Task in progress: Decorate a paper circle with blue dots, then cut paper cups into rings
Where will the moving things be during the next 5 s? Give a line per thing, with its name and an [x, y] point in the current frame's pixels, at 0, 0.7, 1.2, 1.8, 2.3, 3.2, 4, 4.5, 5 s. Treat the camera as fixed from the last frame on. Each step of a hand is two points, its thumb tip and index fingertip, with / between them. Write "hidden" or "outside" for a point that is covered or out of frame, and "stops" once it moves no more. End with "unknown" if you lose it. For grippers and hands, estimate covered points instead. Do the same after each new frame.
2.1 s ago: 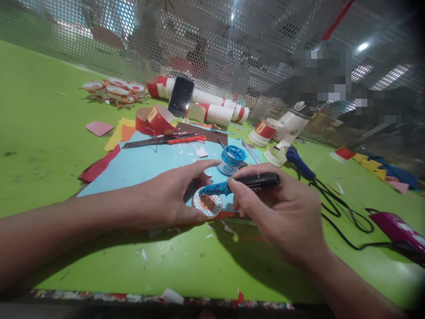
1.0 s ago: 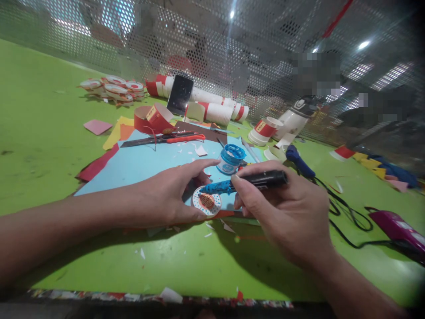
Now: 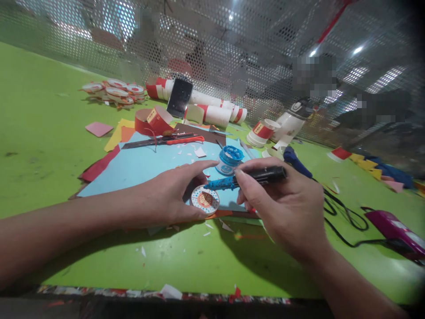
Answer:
black marker with blue paint-covered tip: [244, 179] [235, 182] [233, 182] [244, 178] [239, 180] [236, 181] [241, 178] [238, 180] [237, 180]
left hand: [207, 212]/[219, 164] [210, 211]/[217, 165] [211, 210]/[219, 178] [206, 211]/[213, 161] stops
right hand: [238, 174]/[239, 176] [229, 180]/[230, 181] [225, 180]/[228, 182] [235, 173]/[236, 177] [230, 176]/[232, 178] [228, 177]/[231, 182] [231, 173]/[235, 179] [230, 175]/[234, 179] [226, 177]/[231, 181]

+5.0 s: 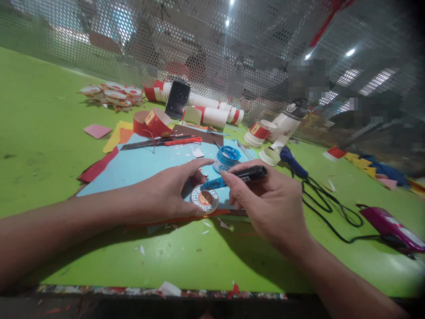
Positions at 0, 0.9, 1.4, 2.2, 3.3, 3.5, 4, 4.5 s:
black marker with blue paint-covered tip: [233, 178] [237, 178] [234, 179] [238, 178] [235, 179] [236, 179] [242, 180] [237, 179]
right hand: [223, 176]/[228, 179] [227, 173]/[233, 179] [223, 176]/[230, 180] [226, 171]/[235, 182] [221, 175]/[234, 183] [224, 173]/[235, 185] [230, 171]/[240, 185] [228, 173]/[234, 181]

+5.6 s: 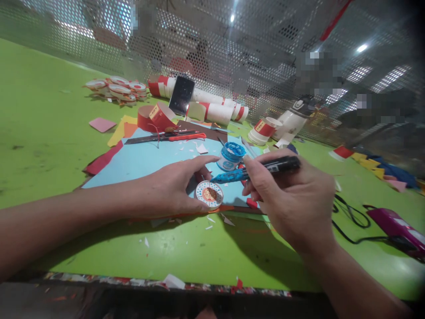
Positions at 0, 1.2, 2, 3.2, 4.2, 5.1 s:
black marker with blue paint-covered tip: [255, 171] [242, 176] [298, 164] [315, 134] [255, 145] [252, 105]
small jar of blue paint: [230, 156] [230, 156] [230, 156] [230, 156] [230, 158] [242, 116]
left hand: [214, 205]/[223, 162] [214, 205]/[222, 164] [213, 206]/[218, 159] [208, 201]/[217, 156] [207, 202]/[216, 160] [207, 204]/[218, 163]
right hand: [244, 160]/[249, 173] [227, 171]/[238, 179] [282, 142]/[285, 170] [299, 119]/[287, 139] [234, 151]/[237, 145] [243, 112]/[248, 110]

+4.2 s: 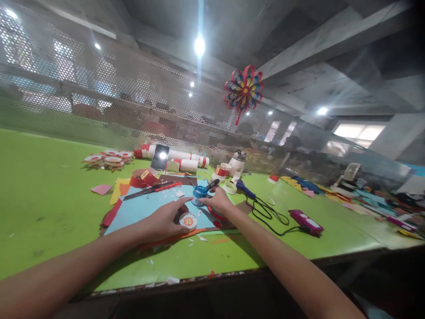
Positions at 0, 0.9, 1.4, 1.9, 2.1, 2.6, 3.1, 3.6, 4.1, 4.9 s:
white paper circle with orange center and blue dots: [188, 222] [188, 221] [189, 220] [189, 221] [188, 221] [174, 181] [170, 182] [173, 179] [172, 179] [190, 200]
black marker with blue paint-covered tip: [212, 185] [209, 160] stops
small jar of blue paint: [200, 196] [204, 167] stops
scissors with red and yellow handles: [215, 214] [215, 214] [215, 214] [215, 214] [215, 214] [211, 198] [212, 199] [218, 184] [212, 185] [210, 181]
left hand: [188, 228]/[191, 199] [189, 229]/[193, 201] [189, 229]/[193, 200] [192, 233]/[193, 199] [193, 230]/[194, 200] [171, 180]/[175, 167] [169, 178]/[176, 175] [174, 182]/[177, 174] [177, 191]/[174, 162] [191, 214]/[196, 185]
right hand: [203, 191]/[204, 186] [205, 163]/[208, 161] [201, 165]/[204, 163] unknown

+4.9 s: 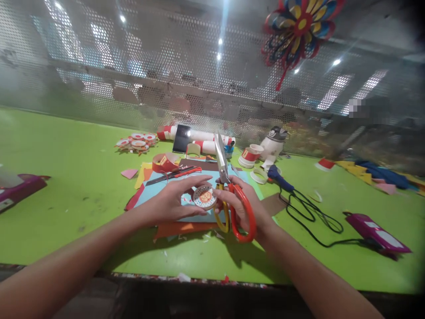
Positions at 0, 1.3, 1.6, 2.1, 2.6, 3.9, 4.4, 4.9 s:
white paper circle with orange center and blue dots: [205, 197] [177, 171] [169, 163] [177, 165] [179, 167] [183, 169] [180, 169] [175, 172]
scissors with red and yellow handles: [226, 184] [242, 195] [235, 210] [227, 216] stops
left hand: [205, 213]/[212, 179] [174, 191]/[175, 141] [167, 182]/[167, 134] [175, 177]/[177, 143] [179, 180]/[176, 141] [184, 176]/[182, 149] [181, 181]/[182, 143] [177, 191]/[177, 138]
right hand: [213, 192]/[218, 185] [239, 207]/[234, 193] [231, 223]/[228, 211] [220, 233]/[218, 221] [220, 238]/[220, 214] [220, 228]/[220, 212] [226, 220]/[221, 212] [226, 223]/[221, 206]

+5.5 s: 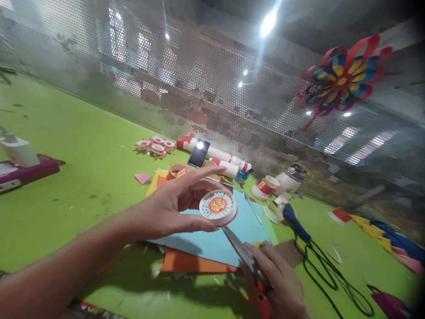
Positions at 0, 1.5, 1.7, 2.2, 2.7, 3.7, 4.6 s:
left hand: [215, 230]/[228, 169] [217, 218]/[231, 172] [217, 216]/[230, 172] [216, 217]/[229, 173] [217, 217]/[229, 175] [218, 219]/[228, 171] [219, 227]/[228, 170]

